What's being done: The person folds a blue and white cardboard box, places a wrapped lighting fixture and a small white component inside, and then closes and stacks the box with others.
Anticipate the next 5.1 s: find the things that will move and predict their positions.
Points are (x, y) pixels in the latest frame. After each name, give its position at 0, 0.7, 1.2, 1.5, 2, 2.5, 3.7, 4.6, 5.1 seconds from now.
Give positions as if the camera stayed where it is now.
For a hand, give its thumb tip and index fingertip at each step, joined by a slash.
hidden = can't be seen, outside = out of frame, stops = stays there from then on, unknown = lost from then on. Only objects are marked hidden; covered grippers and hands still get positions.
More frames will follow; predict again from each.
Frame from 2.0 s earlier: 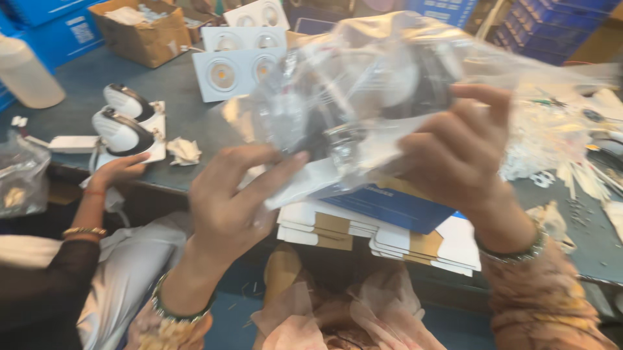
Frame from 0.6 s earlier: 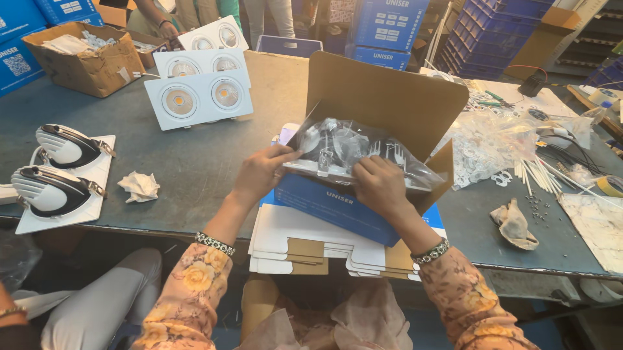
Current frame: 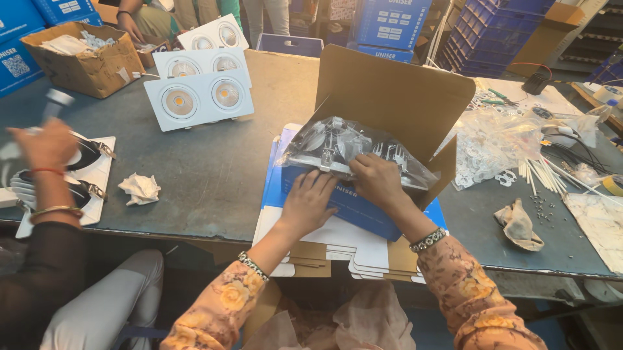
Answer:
plastic-wrapped lighting fixture: (352, 154) (349, 171) (345, 177) (346, 185) (348, 186) (353, 196) stops
left hand: (336, 210)/(336, 178) (350, 216)/(349, 212) (346, 214)/(348, 206) (343, 215)/(346, 206) (348, 218)/(348, 213) (356, 187)/(353, 182) (347, 198)/(353, 186) (326, 196)/(326, 191) (326, 200)/(336, 145)
right hand: (359, 176)/(358, 171) (347, 211)/(346, 194) (347, 206)/(341, 200) (448, 182)/(441, 178) (465, 187)/(453, 173) (446, 185)/(447, 169) (448, 188)/(447, 174) (439, 187)/(445, 172) (445, 190)/(450, 176)

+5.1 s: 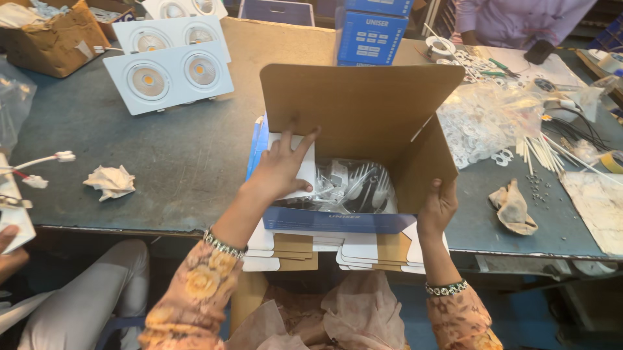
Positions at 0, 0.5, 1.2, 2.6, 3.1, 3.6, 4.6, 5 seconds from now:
left hand: (308, 192)/(317, 132) (308, 194)/(327, 128) (294, 150)/(264, 115) (275, 151)/(283, 144) (319, 235)/(311, 165) (317, 226)/(318, 171) (317, 205)/(318, 165) (297, 211)/(299, 179)
right hand: (436, 180)/(442, 164) (415, 183)/(417, 161) (388, 166)/(424, 126) (421, 169)/(403, 155) (398, 242)/(383, 169) (389, 227)/(382, 170) (389, 209)/(387, 166) (402, 214)/(405, 183)

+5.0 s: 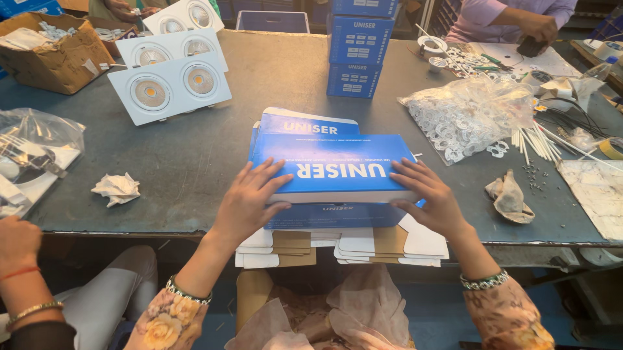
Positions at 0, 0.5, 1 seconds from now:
left hand: (289, 207)/(289, 177) (275, 202)/(271, 176) (280, 212)/(276, 190)
right hand: (391, 205)/(392, 175) (394, 194)/(398, 176) (391, 209)/(396, 188)

